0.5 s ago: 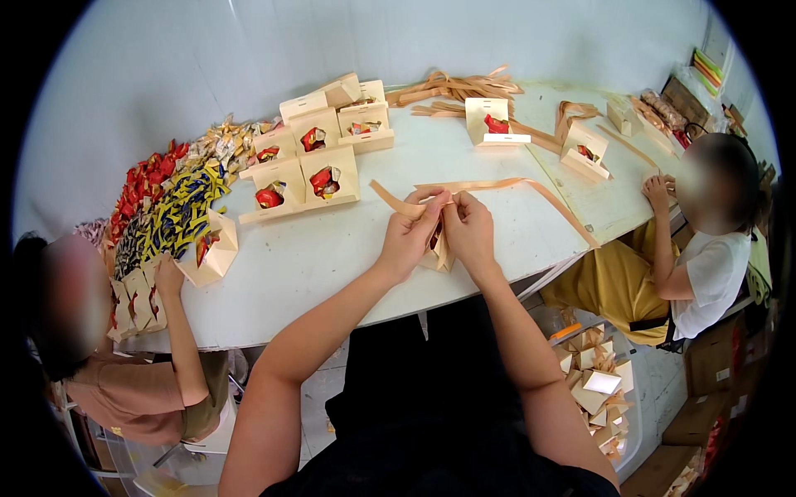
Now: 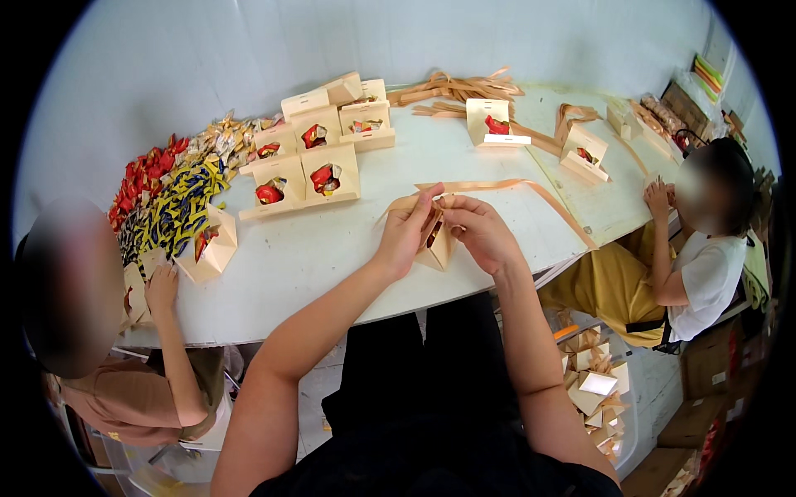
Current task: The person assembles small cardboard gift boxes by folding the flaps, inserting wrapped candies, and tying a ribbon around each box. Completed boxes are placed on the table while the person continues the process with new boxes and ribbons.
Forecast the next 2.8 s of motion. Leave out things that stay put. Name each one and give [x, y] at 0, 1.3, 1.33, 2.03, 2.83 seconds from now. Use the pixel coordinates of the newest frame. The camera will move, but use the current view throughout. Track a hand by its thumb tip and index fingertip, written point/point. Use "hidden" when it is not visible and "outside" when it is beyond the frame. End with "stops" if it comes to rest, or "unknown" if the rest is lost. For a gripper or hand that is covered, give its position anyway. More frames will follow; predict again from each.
small cream cardboard gift box: [434, 241] [439, 225] [438, 225] [430, 243] [444, 249]
tan satin ribbon: [434, 204] [437, 209] [433, 210] [433, 221] [434, 236]
left hand: [423, 193]/[442, 188] [428, 214]/[427, 223] [426, 215]/[425, 225] [439, 205]/[445, 202] [443, 213]/[426, 207]
right hand: [450, 203]/[439, 202] [457, 204]/[459, 206] [456, 205]/[458, 207] [445, 218]/[452, 228] [443, 209]/[451, 219]

